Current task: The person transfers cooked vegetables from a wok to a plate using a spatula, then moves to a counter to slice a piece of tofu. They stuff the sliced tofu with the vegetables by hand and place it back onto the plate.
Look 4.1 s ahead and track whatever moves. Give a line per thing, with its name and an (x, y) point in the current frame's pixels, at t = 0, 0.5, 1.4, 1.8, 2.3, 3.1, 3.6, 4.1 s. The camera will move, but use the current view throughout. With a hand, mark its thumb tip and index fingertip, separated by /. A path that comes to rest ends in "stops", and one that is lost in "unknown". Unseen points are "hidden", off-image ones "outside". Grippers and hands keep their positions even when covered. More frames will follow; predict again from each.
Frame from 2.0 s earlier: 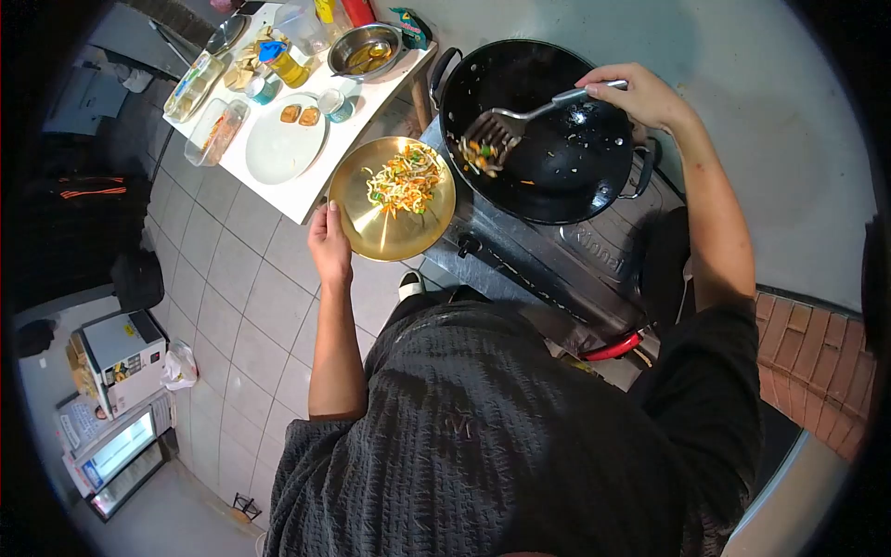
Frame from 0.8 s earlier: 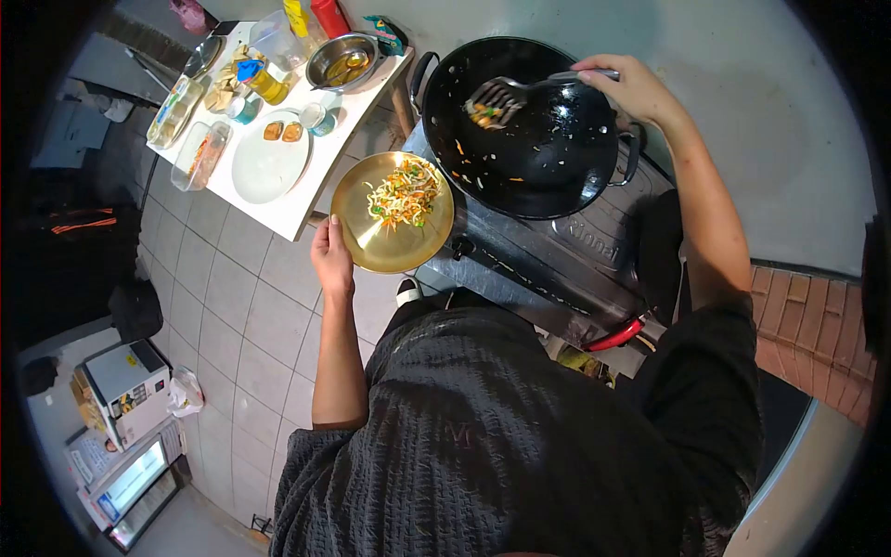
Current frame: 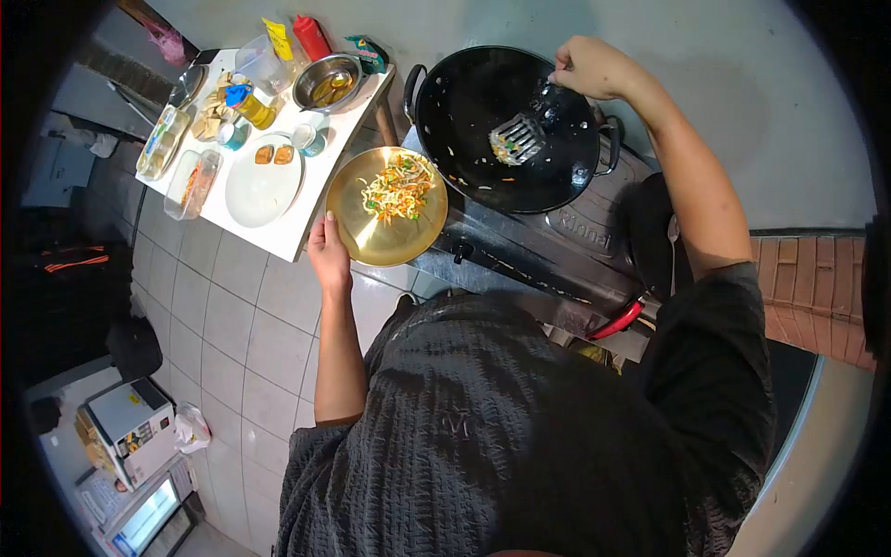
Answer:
round gold metal plate: (387, 206) (386, 203) (393, 212) (397, 216) (356, 223) (252, 235) (241, 214) (286, 149)
slotted metal spatula: (533, 118) (536, 137) (551, 116) (506, 143) (423, 169) (365, 220) (365, 222) (398, 177)
stir-fried sprouts and carrots: (398, 188) (399, 186) (404, 193) (408, 197) (362, 203) (254, 209) (246, 186) (297, 118)
left hand: (328, 209)/(343, 208) (327, 204)/(342, 204) (337, 214)/(351, 217) (341, 224)/(355, 224) (296, 243)/(311, 239) (195, 261)/(211, 257) (184, 239)/(200, 235) (217, 170)/(231, 169)
right hand: (557, 76)/(569, 70) (567, 85)/(580, 86) (584, 80)/(590, 79) (561, 89)/(555, 94) (518, 192)/(504, 170) (436, 270)/(432, 252) (389, 264)/(391, 247) (429, 233)/(430, 219)

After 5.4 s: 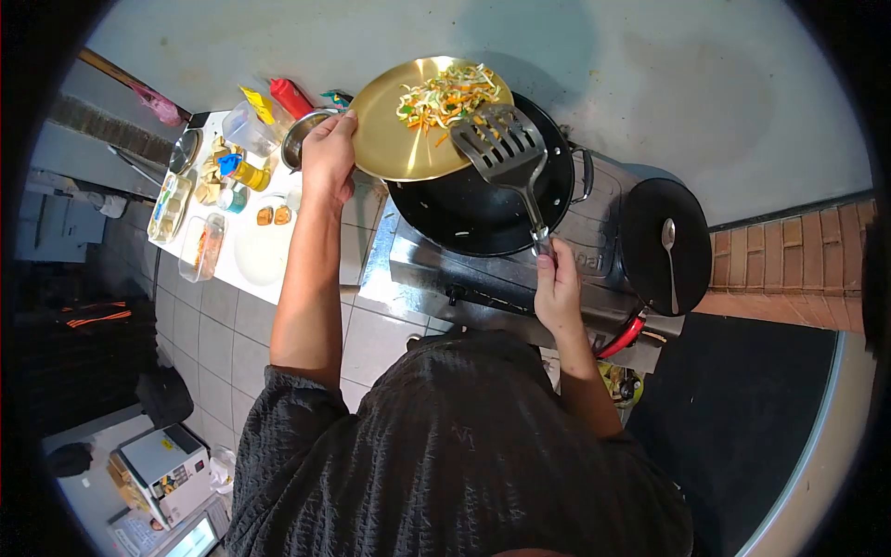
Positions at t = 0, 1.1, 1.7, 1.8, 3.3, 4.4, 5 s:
round gold metal plate: (429, 118) (397, 130) (401, 138) (409, 139) (426, 171) (366, 205) (259, 332)
slotted metal spatula: (523, 187) (536, 204) (553, 197) (560, 200) (543, 240) (511, 225) (442, 287)
stir-fried sprouts and carrots: (448, 99) (416, 112) (418, 120) (428, 120) (445, 155) (379, 183) (259, 313)
left hand: (353, 109)/(366, 111) (320, 130)/(334, 131) (327, 133)/(343, 136) (336, 134)/(352, 138) (355, 156)/(369, 161) (295, 218)/(307, 213) (224, 364)/(231, 354)
right hand: (540, 253)/(545, 237) (566, 250)/(566, 252) (585, 272)/(579, 270) (591, 275)/(583, 273) (603, 292)/(610, 291) (529, 260)/(550, 241) (371, 318)/(368, 295)

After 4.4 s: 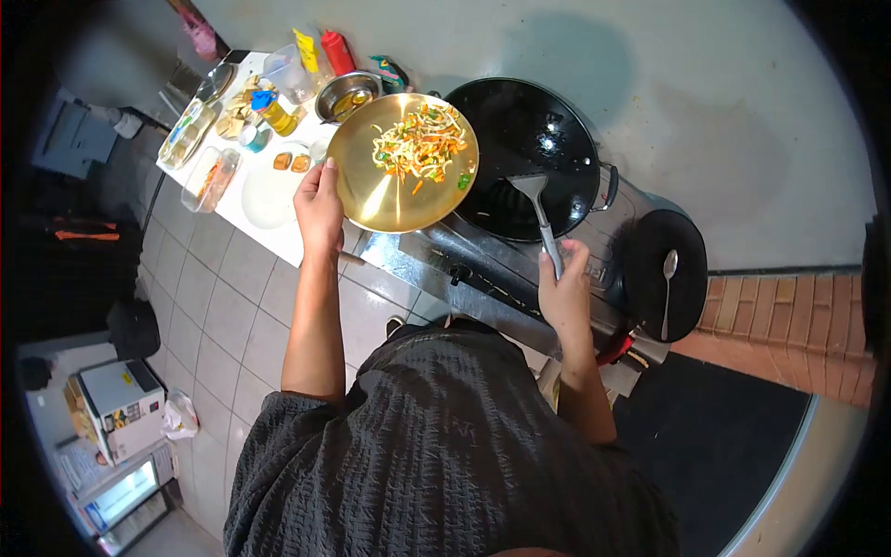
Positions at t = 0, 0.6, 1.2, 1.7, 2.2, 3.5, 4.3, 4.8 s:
round gold metal plate: (402, 163) (254, 270) (168, 432) (207, 536) outside outside outside outside
slotted metal spatula: (539, 213) (474, 248) hidden hidden hidden hidden hidden hidden
stir-fried sprouts and carrots: (420, 145) (256, 252) (158, 423) (198, 532) outside outside outside outside
left hand: (330, 157)/(341, 157) (211, 295)/(220, 287) (171, 458)/(173, 449) (228, 556)/(227, 550) outside outside outside outside
right hand: (547, 252)/(569, 239) (385, 271)/(389, 246) (170, 388)/(161, 380) (162, 493)/(162, 494) outside outside outside outside

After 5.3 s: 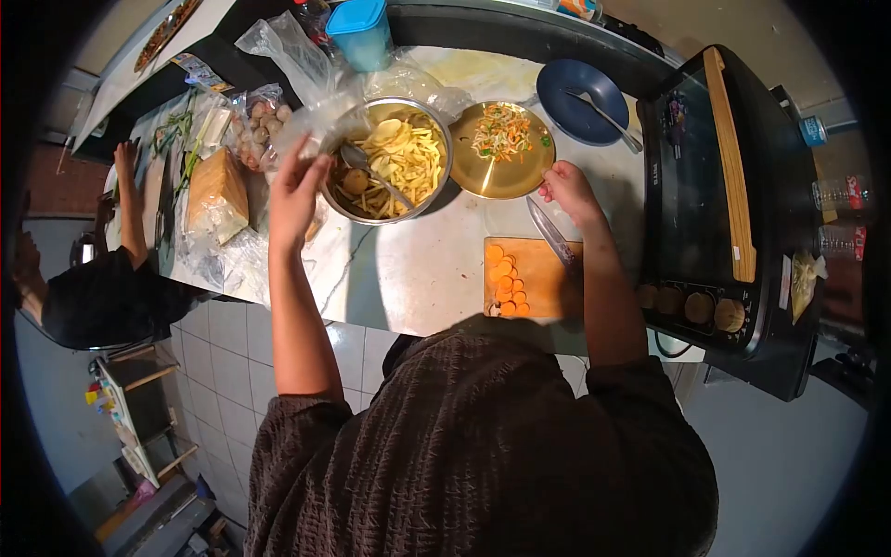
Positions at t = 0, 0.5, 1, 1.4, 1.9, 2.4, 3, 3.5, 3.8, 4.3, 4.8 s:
clear plastic bag of fried tofu: (312, 203) (301, 199) (298, 200) (298, 200) (298, 200) (298, 200) (298, 200) (298, 200) (297, 202) (280, 207) (295, 198)
left hand: (327, 160)/(327, 145) (296, 136)/(285, 137) (297, 164)/(288, 158) (325, 191)/(323, 187) (350, 200)/(346, 195) (376, 218)/(370, 213) (381, 218)/(385, 229) (333, 198)/(343, 214) (281, 179)/(263, 176) (224, 177)/(234, 171) (257, 180)/(247, 170)
right hand: (545, 167)/(543, 177) (555, 179)/(566, 170) (573, 196)/(584, 184) (581, 208)/(587, 186) (596, 224)/(600, 202) (597, 236)/(598, 218) (587, 239)/(595, 218) (569, 214)/(568, 200) (523, 209)/(521, 192) (515, 211)/(512, 196) (536, 228)/(533, 215)

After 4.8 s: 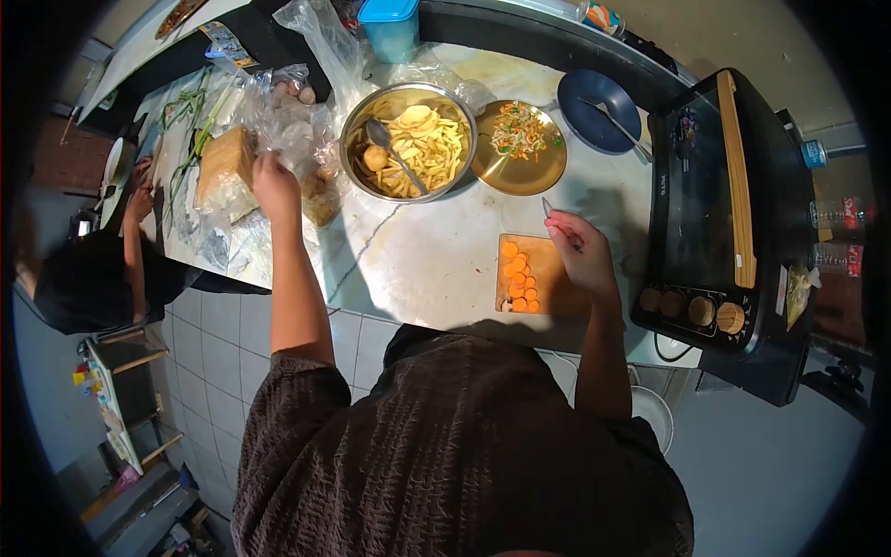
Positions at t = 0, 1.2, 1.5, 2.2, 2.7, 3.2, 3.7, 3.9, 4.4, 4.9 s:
clear plastic bag of fried tofu: (312, 181) (304, 186) (379, 208) (537, 226) (564, 219) (559, 212) (549, 225) (545, 226) (553, 222) (533, 205)
piece of fried tofu: hidden hidden hidden hidden hidden (551, 211) (529, 229) (526, 237) (530, 239) (498, 214)
left hand: (273, 159)/(264, 148) (253, 186)/(254, 178) (334, 188)/(345, 168) (453, 197)/(462, 182) (485, 225)/(486, 199) (474, 197)/(497, 193) (489, 225)/(501, 219) (503, 246)/(514, 228) (520, 252)/(523, 229) (509, 222)/(498, 220)
right hand: (555, 226)/(552, 213) (558, 227)/(555, 212) (508, 246)/(503, 207) (584, 211)/(562, 212) (619, 207)/(597, 203) (607, 205)/(587, 190) (565, 219)/(551, 196) (553, 230)/(548, 201) (543, 220)/(553, 195) (522, 195)/(548, 182)

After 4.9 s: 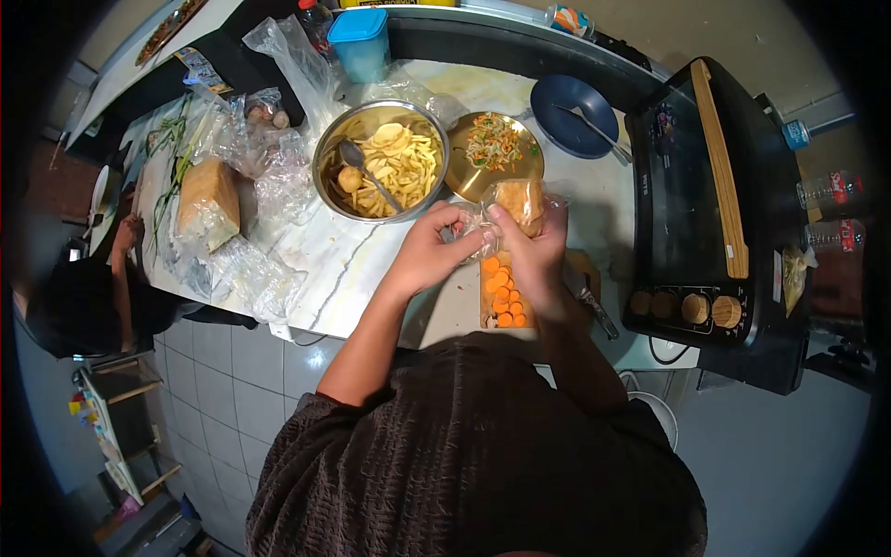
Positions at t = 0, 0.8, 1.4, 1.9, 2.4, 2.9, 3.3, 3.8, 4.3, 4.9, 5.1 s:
clear plastic bag of fried tofu: (508, 214) (527, 191) (525, 229) (474, 234) (489, 234) (457, 260) stops
piece of fried tofu: (473, 227) (426, 158) (414, 161) (426, 185) (437, 186) (480, 208) (493, 217) (493, 201) (501, 138) (502, 119) (504, 108)
left hand: (485, 234)/(473, 233) (407, 148)/(409, 151) (398, 151)/(400, 158) (414, 173)/(410, 181) (421, 174)/(420, 183) (466, 201)/(463, 208) (475, 205)/(484, 206) (478, 186)/(484, 183) (487, 125)/(492, 127) (490, 104)/(495, 109) (492, 94)/(496, 99)
right hand: (496, 205)/(522, 189) (592, 183)/(574, 174) (563, 198)/(568, 198) (510, 205)/(505, 203) (534, 204)/(526, 213) (500, 209)/(508, 192) (512, 206)/(516, 202) (514, 199)/(514, 184) (518, 142)/(515, 119) (515, 128)/(511, 110) (517, 118)/(517, 98)

